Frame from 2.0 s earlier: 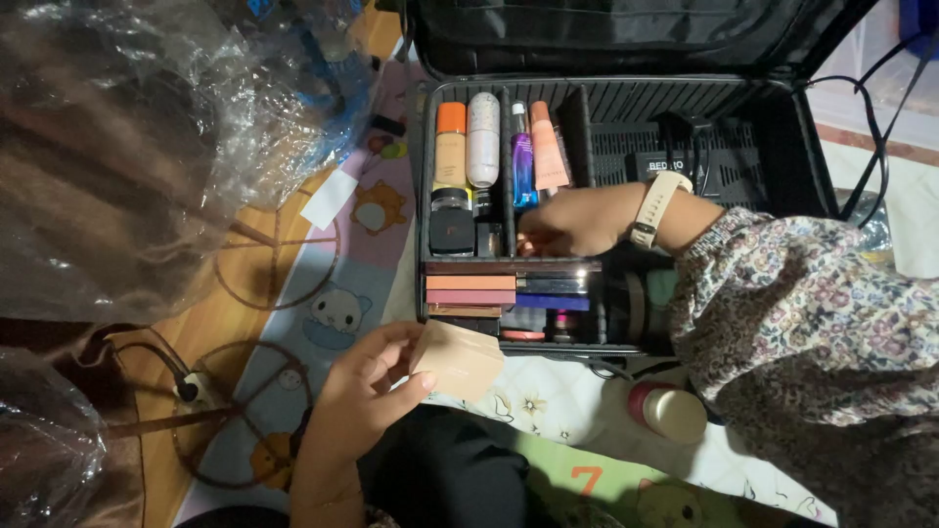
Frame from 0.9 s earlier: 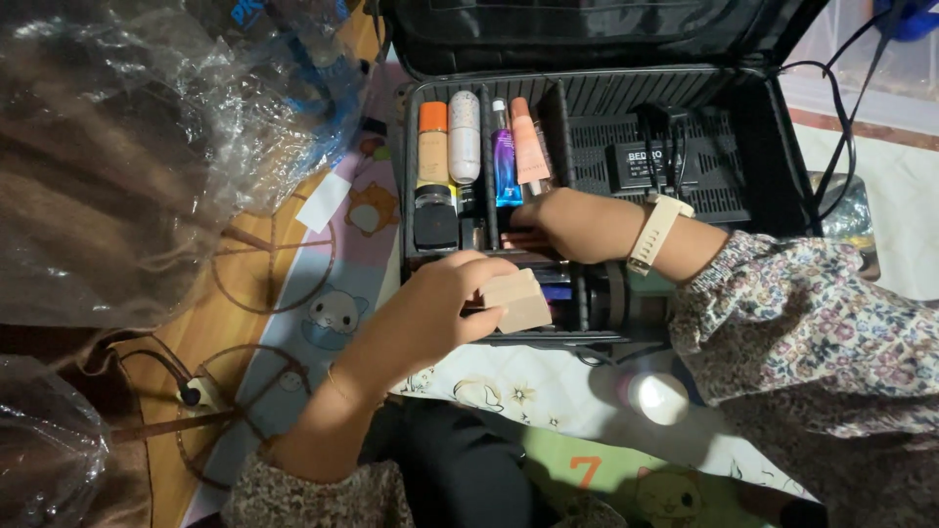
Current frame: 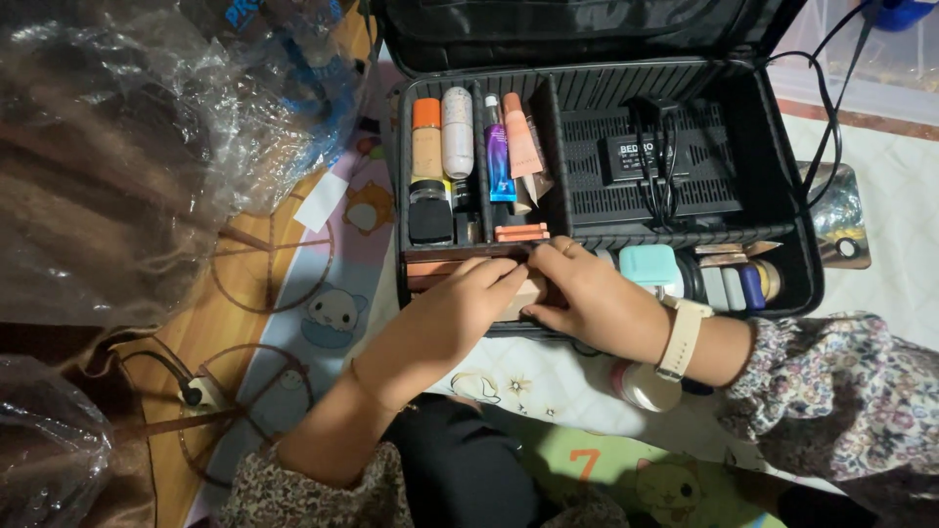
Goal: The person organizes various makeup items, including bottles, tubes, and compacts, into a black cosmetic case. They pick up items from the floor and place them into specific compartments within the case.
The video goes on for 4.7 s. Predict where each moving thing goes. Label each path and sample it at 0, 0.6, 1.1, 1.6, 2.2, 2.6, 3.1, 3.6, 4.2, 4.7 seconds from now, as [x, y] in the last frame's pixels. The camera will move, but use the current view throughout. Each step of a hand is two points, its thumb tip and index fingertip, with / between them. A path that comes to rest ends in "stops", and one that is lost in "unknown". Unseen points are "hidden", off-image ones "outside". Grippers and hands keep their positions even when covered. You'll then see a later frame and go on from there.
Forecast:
beige square compact: [518, 301] [517, 308] [518, 306] [529, 299] [545, 277] [516, 311] [465, 306] [452, 308] [505, 303] [510, 307]
round pink compact: [503, 321] [503, 321] [503, 321] [503, 321] [503, 321] hidden hidden hidden [567, 276] [569, 278]
left hand: [505, 295]/[530, 286] [490, 313]/[525, 284] [491, 312]/[523, 289] [483, 342]/[487, 314] [471, 359]/[483, 328] [489, 329]/[484, 311] [454, 331]/[445, 305] [443, 333]/[436, 304] [489, 324]/[493, 295] [511, 335]/[511, 288]
right hand: [533, 315]/[533, 272] [536, 326]/[526, 300] [537, 327]/[524, 309] [556, 320]/[556, 303] [564, 297]/[553, 277] [534, 334]/[526, 313] [504, 306]/[488, 301] [515, 297]/[500, 302] [601, 302]/[561, 263] [609, 295]/[555, 262]

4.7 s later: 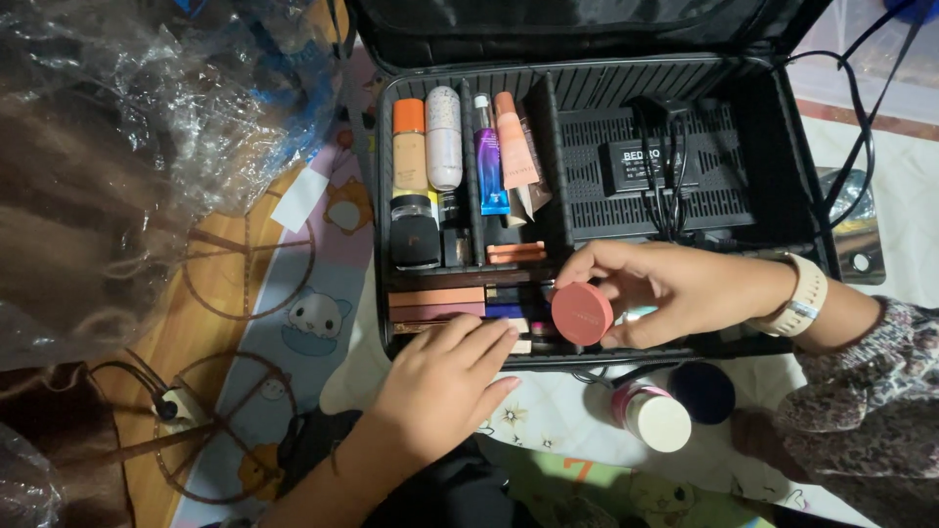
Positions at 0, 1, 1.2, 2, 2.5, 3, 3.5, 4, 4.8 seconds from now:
round pink compact: [581, 314] [583, 293] [586, 295] [553, 313] [521, 313] [563, 308] [550, 333] [544, 326] [556, 329]
left hand: [515, 380]/[515, 326] [534, 382]/[521, 333] [536, 383]/[517, 335] [512, 373]/[503, 326] [506, 365]/[500, 326] [520, 376]/[506, 328] [517, 377]/[512, 331] [513, 380]/[511, 342] [522, 370]/[517, 334]
right hand: [629, 338]/[566, 299] [602, 310]/[564, 273] [605, 311]/[568, 276] [570, 329]/[552, 296] [534, 330]/[525, 310] [580, 313]/[562, 294] [560, 341]/[555, 328] [553, 339]/[558, 328] [571, 352]/[562, 320]

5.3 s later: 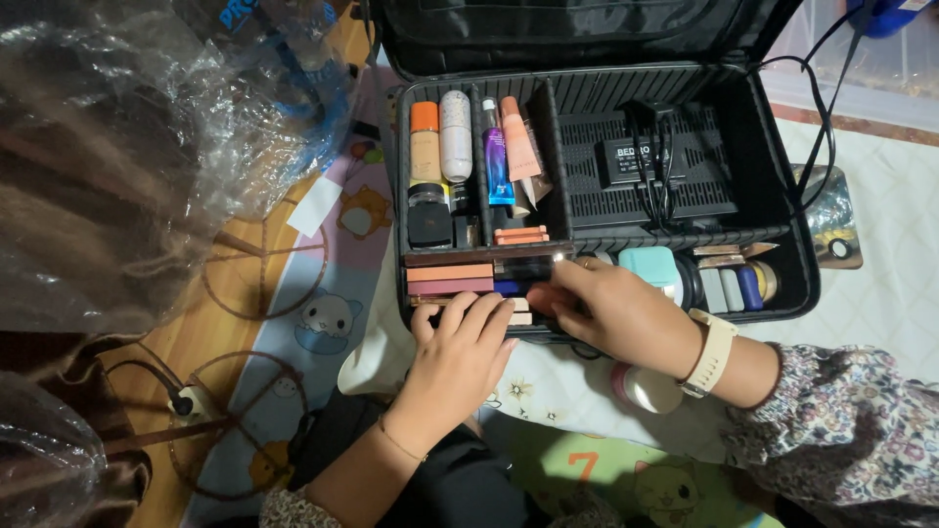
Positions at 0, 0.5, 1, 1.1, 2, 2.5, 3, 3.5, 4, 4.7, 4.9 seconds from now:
round pink compact: [546, 298] [545, 297] [557, 301] [558, 302] [613, 343] stops
round purple container: hidden hidden hidden [841, 383] [841, 383] [841, 383] [841, 383] [841, 383] [841, 383] [863, 402] [870, 408]
left hand: [516, 335]/[513, 299] [520, 332]/[518, 298] [526, 335]/[527, 298] [529, 336]/[530, 300] [803, 449]/[848, 420] outside outside [899, 498]/outside [924, 486]/outside [812, 395]/[835, 391] [833, 393]/[853, 387]
right hand: [557, 314]/[555, 292] [559, 317]/[556, 297] [572, 316]/[579, 282] [586, 317]/[587, 286] outside outside outside outside outside outside outside

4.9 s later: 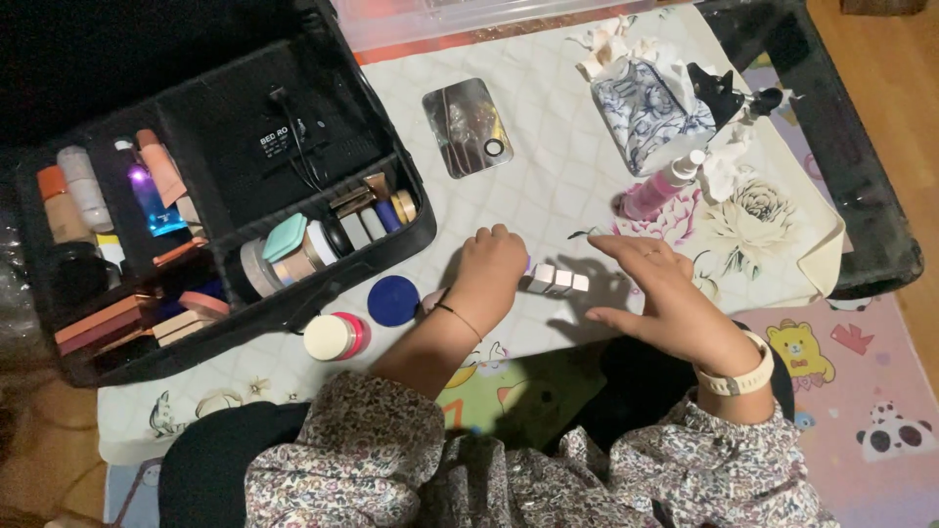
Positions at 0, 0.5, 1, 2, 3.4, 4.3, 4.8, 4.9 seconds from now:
round pink compact: [204, 304] [204, 304] [204, 304] hidden [185, 272] [185, 295] [274, 206] [280, 197]
round purple container: [525, 265] [455, 269] [206, 306] [5, 364] hidden hidden [99, 303] [98, 299]
mint green square compact: [285, 236] [285, 236] [285, 236] [82, 342] [138, 312] [141, 305] [130, 310] [128, 311]
left hand: [498, 265]/[504, 255] [460, 304]/[444, 242] [208, 309]/[201, 268] outside/[0, 332] [144, 328]/[135, 298] [160, 316]/[136, 291] [103, 284]/[102, 268] [64, 281]/[62, 250]
right hand: [593, 318]/[590, 238] [511, 271]/[512, 220] [284, 264]/[274, 255] [86, 346]/[94, 346] [190, 272]/[198, 264] [166, 293]/[166, 279] [266, 199]/[261, 179] [271, 196]/[268, 178]

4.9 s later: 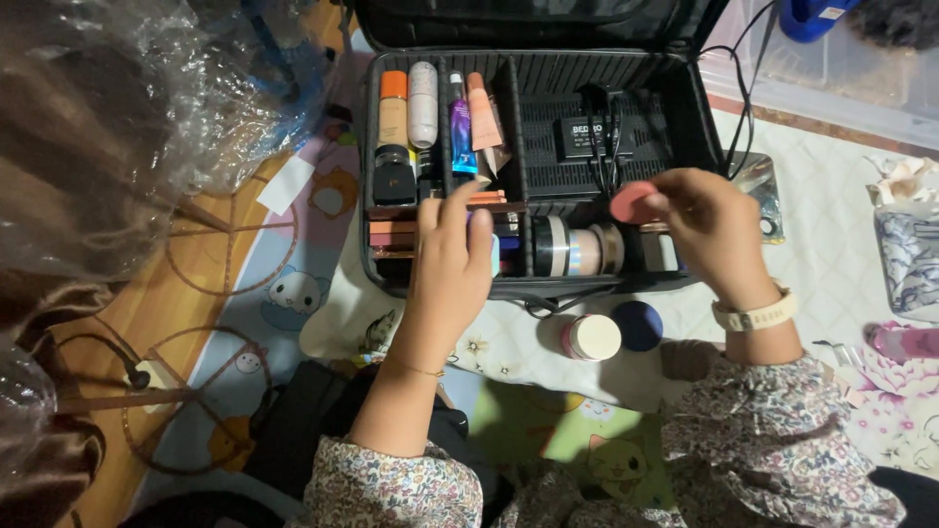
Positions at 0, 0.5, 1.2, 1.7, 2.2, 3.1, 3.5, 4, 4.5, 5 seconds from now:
round pink compact: [635, 202] [581, 216] [584, 224] stops
round purple container: [478, 238] [505, 217] [509, 214] hidden hidden hidden hidden hidden [631, 284] [610, 263]
left hand: [487, 215]/[482, 185] [497, 214]/[502, 168] [498, 212]/[506, 168] [613, 261]/[607, 262] [614, 270]/[601, 265] [609, 260]/[631, 236] [614, 258]/[635, 237] [612, 261]/[635, 233] [617, 214]/[622, 186] [611, 230]/[608, 201]
right hand: [645, 201]/[649, 184] [595, 219]/[586, 210] [593, 231]/[569, 230] [710, 267]/[693, 254] [675, 276]/[647, 252] [727, 229]/[716, 201] [705, 215]/[701, 220] [716, 245]/[699, 229] [686, 261]/[685, 248] [611, 268]/[613, 239]

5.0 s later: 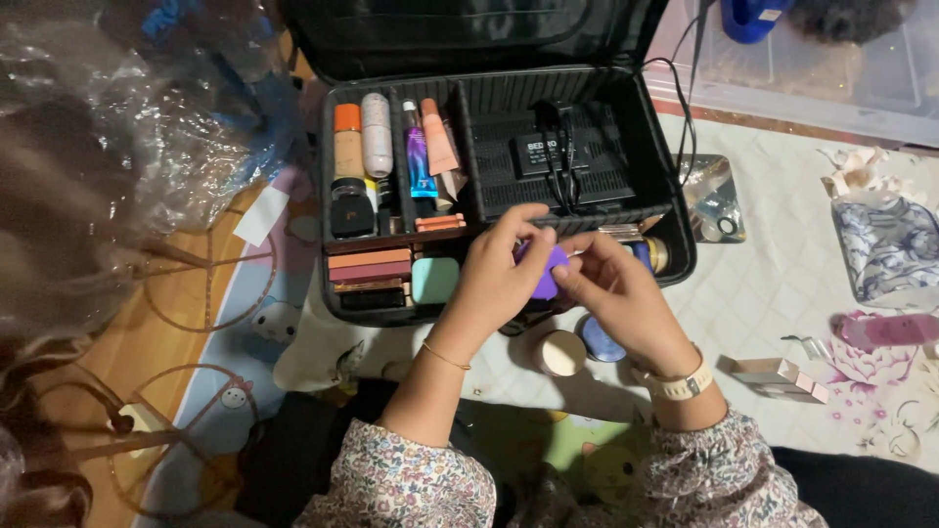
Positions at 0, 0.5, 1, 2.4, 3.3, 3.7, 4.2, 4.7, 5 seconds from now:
round purple container: [541, 270] [491, 215] [438, 203] [384, 211] [386, 204] [392, 197] stops
left hand: [550, 238]/[548, 212] [371, 201]/[391, 182] [342, 198]/[346, 177] [295, 221]/[308, 195] [318, 231]/[329, 208] [316, 224]/[329, 201] [479, 219]/[488, 173] [682, 335]/[717, 300] [779, 416]/[815, 380]
right hand: [555, 274]/[557, 247] [496, 210]/[493, 187] [447, 195]/[437, 185] [371, 202]/[369, 187] [376, 185]/[383, 181] [414, 169]/[405, 162] [518, 237]/[493, 193] [758, 376]/[724, 335] [915, 440]/[874, 413]

